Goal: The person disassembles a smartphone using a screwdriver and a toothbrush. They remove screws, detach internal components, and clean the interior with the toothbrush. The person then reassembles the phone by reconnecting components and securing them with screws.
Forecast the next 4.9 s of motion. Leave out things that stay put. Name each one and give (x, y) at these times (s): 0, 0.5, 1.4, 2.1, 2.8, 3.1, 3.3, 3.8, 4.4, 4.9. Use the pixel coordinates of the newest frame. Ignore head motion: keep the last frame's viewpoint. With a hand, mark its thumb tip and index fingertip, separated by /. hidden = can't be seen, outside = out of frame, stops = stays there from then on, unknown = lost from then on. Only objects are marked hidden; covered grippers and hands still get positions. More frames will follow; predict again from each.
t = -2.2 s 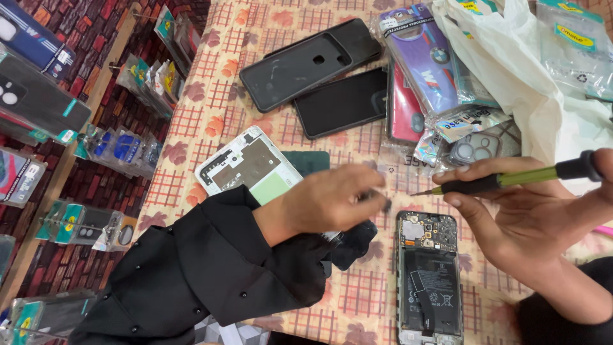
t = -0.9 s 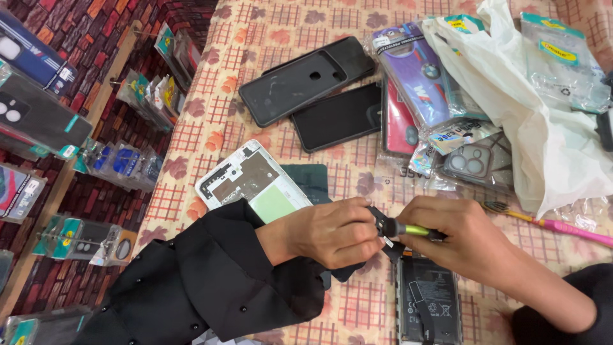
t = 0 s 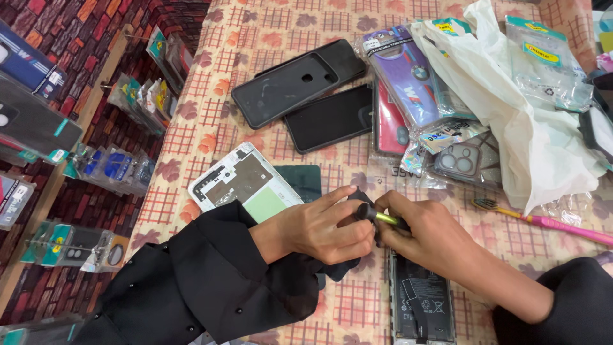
green and black screwdriver: (386, 218) (382, 215) (464, 181) (444, 178) (446, 174) (445, 175) (443, 175) (436, 182) (449, 190) (456, 233)
small black plastic phone component: (362, 203) (361, 196) (367, 222) (356, 192) (353, 210) (355, 212) (353, 213) (354, 214) (373, 248) (375, 253)
left hand: (371, 234)/(361, 232) (366, 213)/(370, 223) (360, 212)/(367, 222) (348, 194)/(358, 175) (345, 211)/(352, 196) (348, 213)/(350, 200) (343, 213)/(348, 201) (344, 215)/(346, 203) (366, 251)/(361, 250) (367, 254)/(363, 266)
right hand: (384, 228)/(383, 209) (376, 225)/(381, 210) (452, 178)/(475, 162) (439, 195)/(453, 151) (437, 191)/(456, 146) (435, 193)/(451, 150) (434, 194)/(449, 153) (425, 198)/(446, 157) (426, 209)/(474, 153) (425, 241)/(494, 211)

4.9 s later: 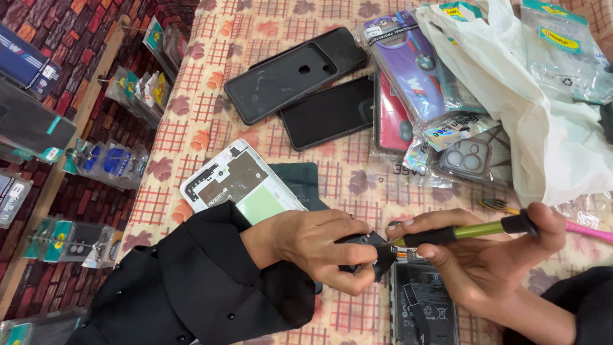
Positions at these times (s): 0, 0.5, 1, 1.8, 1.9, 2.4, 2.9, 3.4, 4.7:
green and black screwdriver: (460, 233) (446, 229) (449, 219) (438, 185) (435, 179) (443, 180) (449, 179) (447, 180) (439, 232)
small black plastic phone component: (374, 253) (375, 254) (378, 256) (374, 233) (372, 231) (369, 216) (366, 217) (366, 223) (368, 253)
left hand: (366, 254)/(360, 267) (371, 258)/(366, 268) (363, 246)/(369, 262) (360, 234)/(364, 226) (359, 232)/(362, 227) (361, 223)/(371, 207) (356, 224)/(362, 208) (354, 231)/(369, 217) (372, 256)/(383, 256)
right hand: (427, 240)/(501, 211) (419, 241)/(491, 198) (424, 238)/(446, 174) (415, 203)/(489, 135) (412, 199)/(482, 129) (420, 193)/(487, 134) (423, 191)/(494, 143) (422, 194)/(489, 145) (487, 223)/(408, 229)

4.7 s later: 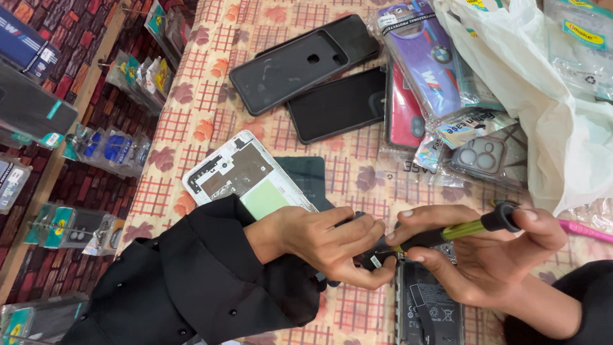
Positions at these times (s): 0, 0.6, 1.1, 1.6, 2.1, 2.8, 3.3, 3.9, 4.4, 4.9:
green and black screwdriver: (448, 233) (444, 228) (435, 231) (423, 232) (429, 223) (436, 200) (436, 195) (446, 163) (451, 158) (465, 162)
small black plastic phone component: (374, 253) (372, 250) (374, 255) (370, 255) (371, 250) (382, 249) (384, 250) (383, 219) (374, 210) (378, 235)
left hand: (378, 255)/(389, 256) (375, 246)/(388, 252) (383, 247)/(395, 259) (379, 250)/(380, 254) (377, 249)/(384, 251) (377, 247)/(383, 248) (374, 235)/(373, 233) (372, 224)/(378, 207) (366, 217)/(375, 199) (369, 227)/(381, 239)
right hand: (500, 225)/(415, 229) (436, 251)/(449, 197) (414, 246)/(482, 209) (418, 251)/(457, 210) (416, 252)/(469, 200) (422, 226)/(476, 164) (416, 228)/(472, 154) (423, 199)/(486, 120) (426, 193)/(487, 117) (432, 195)/(525, 115)

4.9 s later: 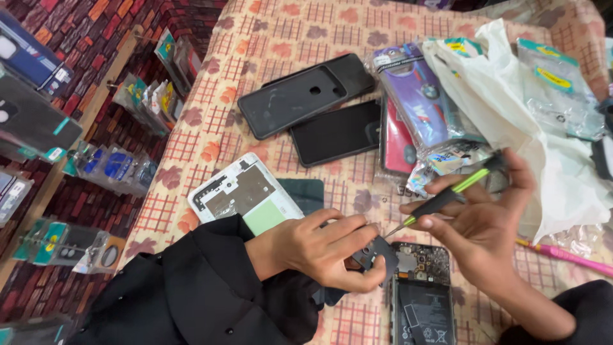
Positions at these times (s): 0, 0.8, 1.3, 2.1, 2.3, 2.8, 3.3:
green and black screwdriver: (454, 190) (456, 245) (448, 261) (455, 198) (450, 202) (462, 224) (504, 294)
small black plastic phone component: (375, 255) (376, 263) (375, 265) (366, 226) (365, 228) (361, 230) (361, 214)
left hand: (367, 247)/(378, 259) (369, 269)/(381, 269) (370, 273)/(370, 273) (356, 229)/(363, 213) (357, 231)/(362, 219) (350, 233)/(355, 222) (349, 219)/(364, 206)
right hand: (425, 219)/(505, 150) (427, 263)/(514, 220) (424, 297)/(428, 272) (431, 212)/(482, 175) (425, 214)/(470, 184) (439, 237)/(484, 206) (470, 280)/(456, 259)

